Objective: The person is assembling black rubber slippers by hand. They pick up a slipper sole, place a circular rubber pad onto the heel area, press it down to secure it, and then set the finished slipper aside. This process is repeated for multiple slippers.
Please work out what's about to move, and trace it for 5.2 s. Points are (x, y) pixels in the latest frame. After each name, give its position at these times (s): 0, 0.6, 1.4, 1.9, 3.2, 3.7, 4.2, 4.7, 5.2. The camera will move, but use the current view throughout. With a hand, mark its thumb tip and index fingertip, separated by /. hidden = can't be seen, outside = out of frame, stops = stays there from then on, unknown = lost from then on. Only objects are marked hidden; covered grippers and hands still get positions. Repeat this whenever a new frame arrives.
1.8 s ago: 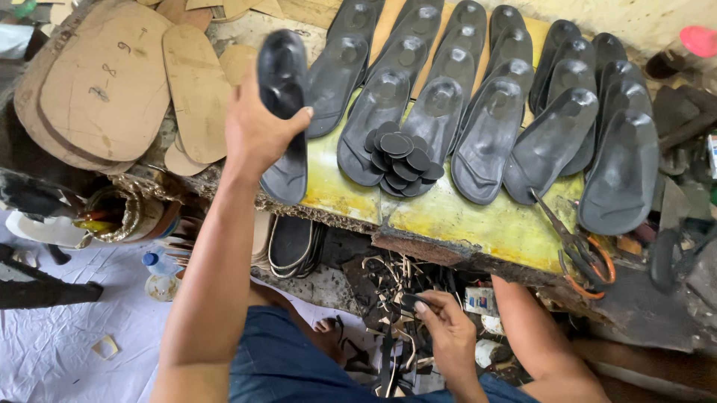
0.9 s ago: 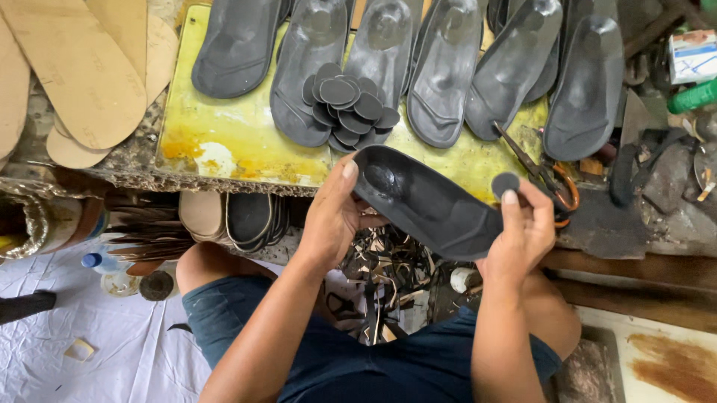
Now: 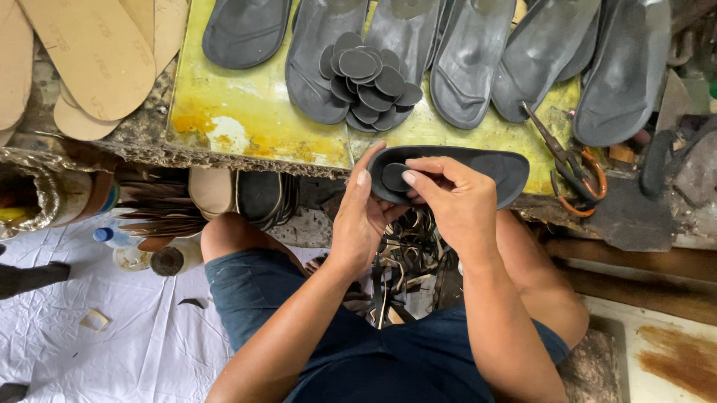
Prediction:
black rubber slipper sole: (448, 176) (442, 174) (450, 177) (453, 191) (453, 187) stops
round black rubber pad: (397, 177) (392, 173) (400, 215) (429, 251) (432, 255) (431, 255) (429, 254) (430, 252) (427, 248)
left hand: (360, 174)/(378, 145) (357, 174)/(377, 146) (396, 225)/(384, 208) (408, 216)/(430, 227) (400, 219)/(433, 215) (402, 220)/(434, 217) (394, 223)/(426, 221) (421, 246)/(427, 221) (422, 256)/(426, 221)
right hand: (410, 175)/(410, 163) (405, 171)/(407, 162) (467, 242)/(466, 235) (459, 247)/(478, 228) (435, 246)/(439, 240) (433, 245)/(437, 242) (431, 245)/(436, 241) (441, 240)/(440, 234) (453, 241)/(497, 221)

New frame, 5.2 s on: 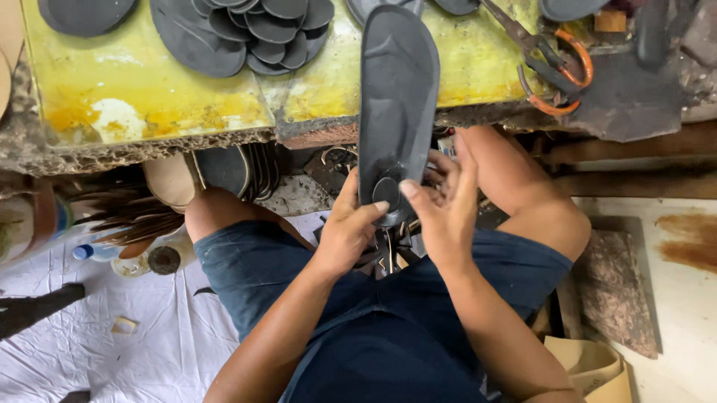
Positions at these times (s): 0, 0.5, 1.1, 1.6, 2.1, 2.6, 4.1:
black rubber slipper sole: (398, 112) (397, 106) (397, 109) (398, 110) (397, 122) (329, 143) outside
black rubber slipper sole: (86, 11) (86, 11) (86, 11) (86, 11) (86, 11) (86, 11) outside
round black rubber pad: (387, 193) (388, 188) (392, 190) (400, 180) (404, 192) (344, 217) outside
left hand: (381, 202)/(380, 162) (376, 195)/(378, 157) (370, 189)/(375, 159) (361, 193)/(387, 170) (375, 207)/(375, 177) (312, 230)/(313, 209) outside
right hand: (403, 179)/(456, 143) (384, 165)/(395, 159) (390, 178)/(394, 172) (388, 179)/(399, 177) (395, 181)/(397, 177) (391, 203)/(373, 179) (358, 214)/(348, 207)

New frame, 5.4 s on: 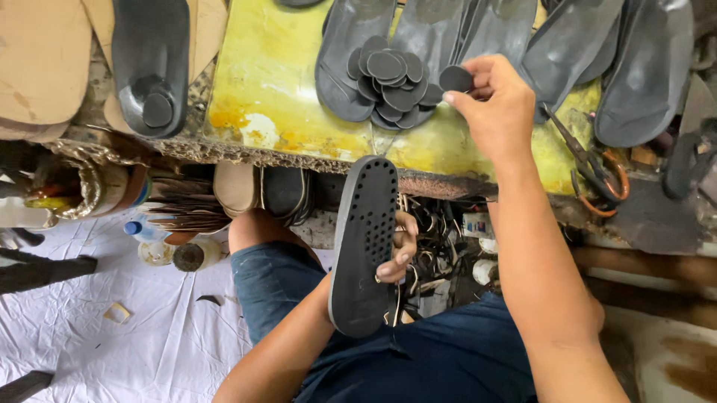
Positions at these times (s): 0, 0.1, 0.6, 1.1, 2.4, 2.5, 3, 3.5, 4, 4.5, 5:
black rubber slipper sole: (364, 246) (373, 241) (415, 233) (453, 226) (465, 178) stops
round black rubber pad: (455, 79) (465, 88) (457, 277) (532, 245) (448, 241) (449, 242) (447, 246) (447, 244) (451, 242) (440, 241) (439, 240)
left hand: (370, 218)/(414, 231) (382, 212)/(417, 227) (394, 199)/(410, 211) (419, 203)/(415, 186) (420, 220)/(450, 222) (422, 221)/(449, 221) (421, 223)/(448, 222) (420, 221)/(452, 219) (443, 248)/(447, 219) (441, 245)/(445, 221) (438, 244)/(440, 226)
right hand: (449, 96)/(462, 74) (459, 98)/(466, 88) (460, 283)/(456, 279) (543, 252)/(541, 253) (458, 232)/(456, 223) (458, 234)/(456, 225) (456, 237)/(453, 230) (455, 232)/(453, 231) (469, 228)/(463, 219) (470, 247)/(503, 219) (450, 230)/(458, 235)

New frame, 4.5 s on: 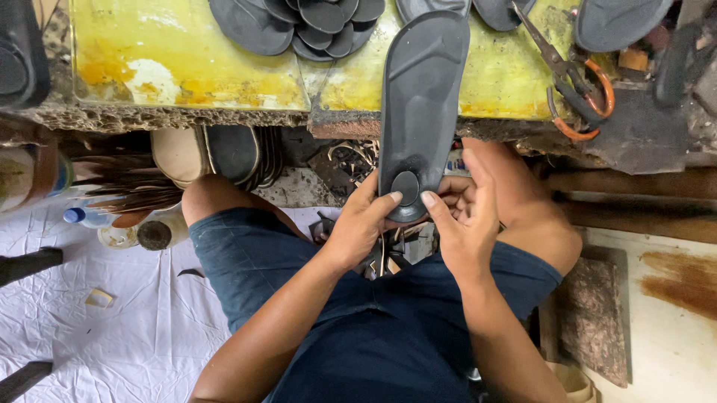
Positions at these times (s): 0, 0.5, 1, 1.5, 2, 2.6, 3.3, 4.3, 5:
black rubber slipper sole: (421, 114) (425, 112) (427, 108) (427, 110) (438, 106) (305, 101) outside outside outside
round black rubber pad: (404, 188) (403, 187) (401, 184) (397, 183) (414, 175) (267, 168) hidden (156, 64) (156, 64)
left hand: (400, 194)/(403, 166) (397, 193)/(399, 171) (396, 189)/(398, 164) (382, 180)/(396, 163) (394, 185)/(397, 179) (212, 187)/(217, 158) outside (5, 38)/outside outside
right hand: (430, 193)/(467, 156) (409, 175)/(421, 179) (408, 160)/(416, 161) (393, 192)/(417, 173) (418, 166)/(417, 173) (393, 203)/(391, 161) (364, 227)/(354, 210) (356, 237)/(347, 225) (340, 238)/(331, 228)

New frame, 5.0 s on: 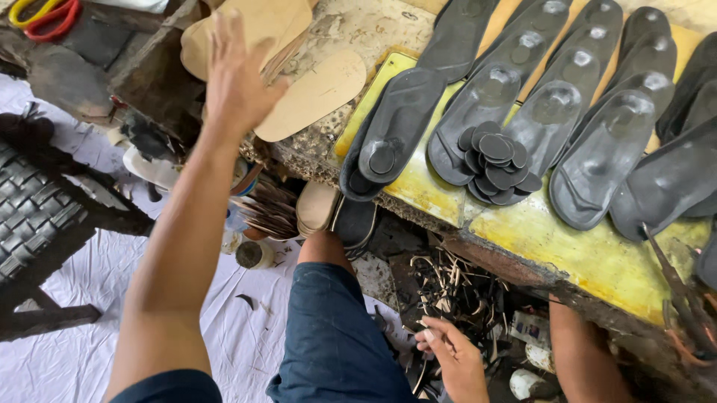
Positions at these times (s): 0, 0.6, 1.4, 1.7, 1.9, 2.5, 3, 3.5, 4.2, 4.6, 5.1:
black rubber slipper sole: (358, 157) (358, 157) (358, 157) (358, 157) (372, 129) (360, 135) stops
black rubber slipper sole: (401, 123) (401, 123) (401, 123) (401, 123) (398, 121) (374, 110) stops
black rubber slipper sole: (457, 31) (457, 31) (457, 31) (457, 31) (457, 31) (457, 31) (471, 20) (462, 1) (600, 302) (630, 243) (517, 315)
black rubber slipper sole: hidden hidden hidden hidden hidden hidden hidden outside (625, 206) (607, 187) (616, 207)
round black rubber pad: (382, 159) (382, 159) (382, 159) (381, 158) (380, 157) (298, 110) stops
stack of narrow tan insole cutouts: (263, 56) (227, 97) (216, 55) (206, 48) stops
single tan insole cutout: (311, 95) (301, 76) hidden hidden hidden hidden hidden hidden hidden hidden hidden
wide tan cardboard templates: (255, 25) (255, 37) (260, 46) (252, 54) stops
left hand: (287, 77)/(273, 43) (309, 108)/(293, 88) (239, 29)/outside (411, 155)/(399, 118) (406, 183)/(396, 133) (475, 94)/(467, 59) (475, 37)/(448, 23) outside (536, 332)/(545, 298) (489, 334)/(499, 319) (479, 290)/(494, 288)
right hand: (430, 333)/(422, 320) (429, 345)/(421, 330) (431, 339)/(423, 325) (510, 300)/(506, 282) (547, 244)/(565, 223) (515, 179)/(540, 155) (549, 232)/(556, 222) (544, 227)/(556, 219) (633, 301)/(649, 275) (665, 235)/(682, 227) (515, 295)/(510, 279)

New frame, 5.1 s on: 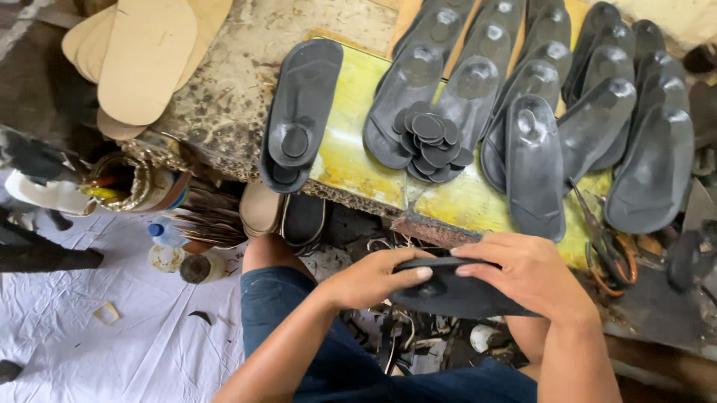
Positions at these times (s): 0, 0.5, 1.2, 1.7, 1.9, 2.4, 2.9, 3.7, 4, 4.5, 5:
black rubber slipper sole: (294, 129) (284, 115) (255, 153) stops
black rubber slipper sole: (304, 103) (293, 96) (305, 166) stops
black rubber slipper sole: (465, 288) (484, 264) (447, 264) (455, 264) (466, 254) (485, 238) (484, 247) stops
round black rubber pad: (428, 127) (428, 127) (428, 127) (433, 126) (459, 119) (515, 276) (472, 286) (455, 297) (452, 297) stops
left hand: (428, 271)/(442, 265) (298, 155)/(287, 122) (418, 284)/(423, 231) (414, 285)/(424, 276) (424, 278)/(436, 265) (425, 268)/(441, 250) (429, 290)/(444, 267) (428, 290)/(442, 268) (427, 291)/(443, 268) (430, 292)/(444, 267) (443, 296)/(446, 271)
right hand: (461, 269)/(456, 254) (510, 246)/(515, 238) (446, 246)/(444, 234) (425, 136)/(435, 113) (446, 134)/(464, 103) (527, 288)/(523, 266) (480, 286)/(476, 270) (466, 289)/(463, 285) (464, 291)/(459, 286) (469, 285)/(463, 285) (478, 308)/(499, 291)

